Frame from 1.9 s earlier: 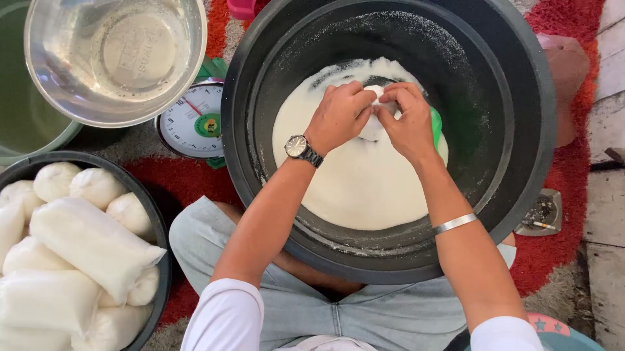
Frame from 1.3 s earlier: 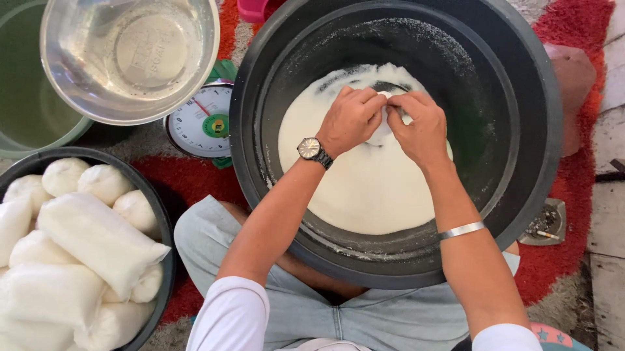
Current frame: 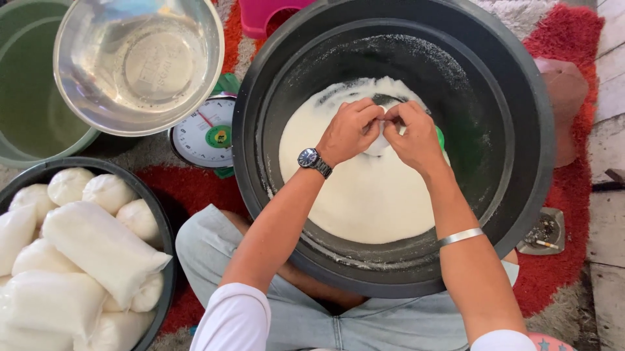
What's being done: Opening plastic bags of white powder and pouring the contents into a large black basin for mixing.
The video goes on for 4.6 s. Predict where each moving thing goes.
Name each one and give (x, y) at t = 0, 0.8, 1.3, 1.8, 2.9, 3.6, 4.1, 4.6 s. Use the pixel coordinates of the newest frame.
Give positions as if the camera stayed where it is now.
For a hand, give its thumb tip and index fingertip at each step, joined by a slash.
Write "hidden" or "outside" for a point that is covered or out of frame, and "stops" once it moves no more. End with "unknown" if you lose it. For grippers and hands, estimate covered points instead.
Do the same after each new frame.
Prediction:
right hand: (388, 126)/(387, 120) (390, 123)/(387, 121) (385, 128)/(385, 123) (384, 131)/(386, 129) (389, 130)/(391, 126) (396, 120)/(390, 116) (379, 136)/(399, 123) (388, 136)/(395, 134)

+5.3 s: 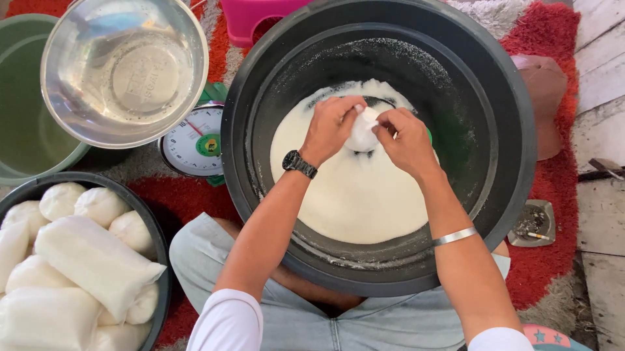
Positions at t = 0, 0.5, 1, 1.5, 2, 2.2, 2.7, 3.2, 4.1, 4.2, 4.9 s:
clear plastic bag of white powder: (363, 132) (369, 130) (364, 129) (363, 132) (368, 130) (360, 115) (359, 115) (405, 105) (416, 111) stops
left hand: (357, 109)/(367, 106) (365, 122)/(367, 122) (368, 122)/(371, 83) (367, 113)/(367, 88) (373, 110)/(377, 109) (364, 95)/(372, 87) (344, 82)/(347, 79) (330, 96)/(330, 92) (340, 108)/(341, 108) stops
right hand: (378, 130)/(379, 127) (385, 121)/(378, 121) (383, 115)/(377, 108) (391, 111)/(382, 106) (394, 98)/(402, 88) (412, 97)/(404, 110) (394, 98)/(372, 109) (438, 84)/(454, 97) (452, 82)/(469, 96) (453, 82)/(468, 96) (461, 80)/(473, 100)

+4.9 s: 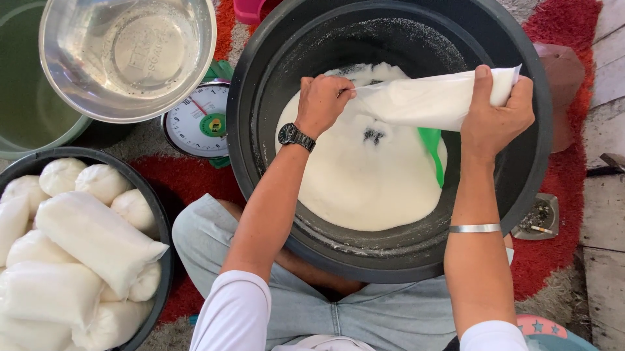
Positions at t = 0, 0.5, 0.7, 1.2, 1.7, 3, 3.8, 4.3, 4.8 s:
right hand: (483, 66)/(495, 89) (501, 66)/(504, 90) (505, 66)/(505, 97) (506, 67)/(504, 94) (506, 67)/(504, 92) (495, 83)/(495, 85) (505, 72)/(500, 79) (515, 68)/(513, 72) (508, 73)/(518, 91)

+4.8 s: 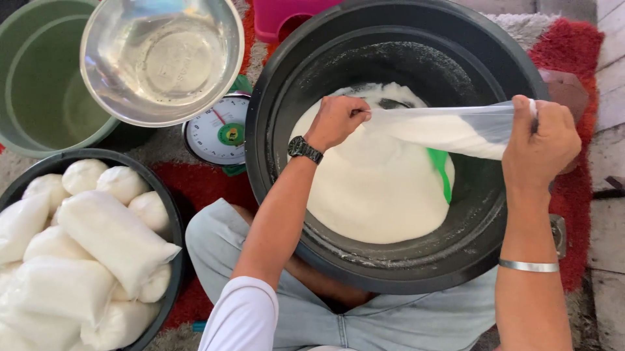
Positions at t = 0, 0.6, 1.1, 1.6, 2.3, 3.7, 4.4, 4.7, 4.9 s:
clear plastic bag of white powder: (449, 129) (452, 131) (453, 132) (453, 131) (455, 130) (450, 121) (449, 111) (442, 114) (438, 114)
left hand: (365, 116)/(366, 113) (366, 118)/(368, 114) (365, 117)/(367, 112) (366, 116)/(368, 111) (366, 115)/(367, 111) (358, 120)/(357, 123) (354, 124)/(355, 127) (353, 127)/(351, 130) (352, 128)/(353, 134)
right hand: (518, 97)/(528, 115) (515, 94)/(535, 126) (516, 93)/(536, 131) (519, 91)/(543, 130) (521, 86)/(548, 128) (504, 97)/(516, 93) (514, 97)/(517, 85) (500, 88)/(509, 70) (496, 85)/(502, 79)

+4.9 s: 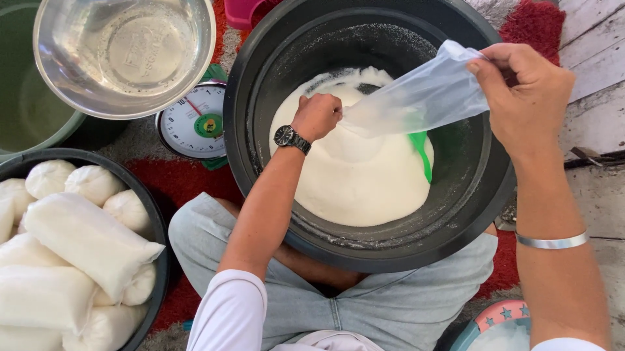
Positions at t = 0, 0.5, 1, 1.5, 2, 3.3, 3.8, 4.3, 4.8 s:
clear plastic bag of white powder: (418, 96) (424, 97) (412, 110) (379, 118) (435, 128) (533, 329) hidden hidden hidden
clear plastic bag of white powder: (93, 242) (93, 242) (93, 242) (93, 242) (93, 242) (93, 242) (93, 242) (87, 221) outside
left hand: (334, 114)/(334, 121) (335, 119)/(333, 124) (364, 99)/(369, 96) (390, 110)/(390, 121) (386, 123)/(402, 109) (353, 105)/(364, 94) (168, 127)/(157, 102) (88, 183)/(26, 178) (44, 171)/outside
right hand: (474, 63)/(480, 55) (478, 72)/(491, 69) (454, 116)/(444, 97) (386, 130)/(385, 107) (456, 135)/(459, 124) (511, 330)/(526, 330) unknown

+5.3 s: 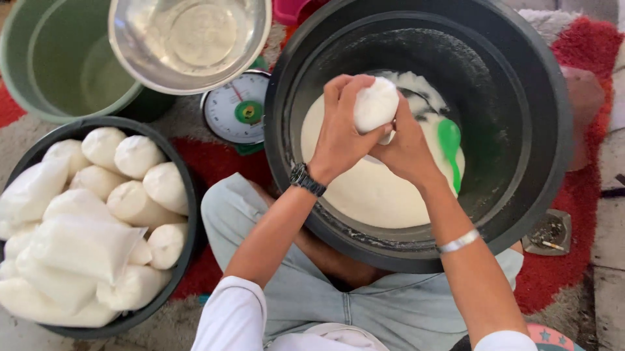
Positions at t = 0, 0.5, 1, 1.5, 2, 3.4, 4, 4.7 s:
clear plastic bag of white powder: (374, 109) (377, 124) (381, 127) (377, 136) (378, 136) (376, 141) stops
left hand: (390, 128)/(372, 81) (368, 125)/(373, 114) (370, 117)/(371, 118) (370, 117)/(377, 118) (369, 120)/(371, 119) (371, 125)/(378, 124) (371, 132)/(373, 130) (373, 129)/(379, 130)
right hand: (356, 142)/(386, 90) (365, 149)/(384, 109) (366, 134)/(389, 104) (373, 128)/(381, 116) (375, 126)/(378, 117) (381, 126)/(378, 122) (383, 126)/(383, 127) (384, 129)/(382, 127)

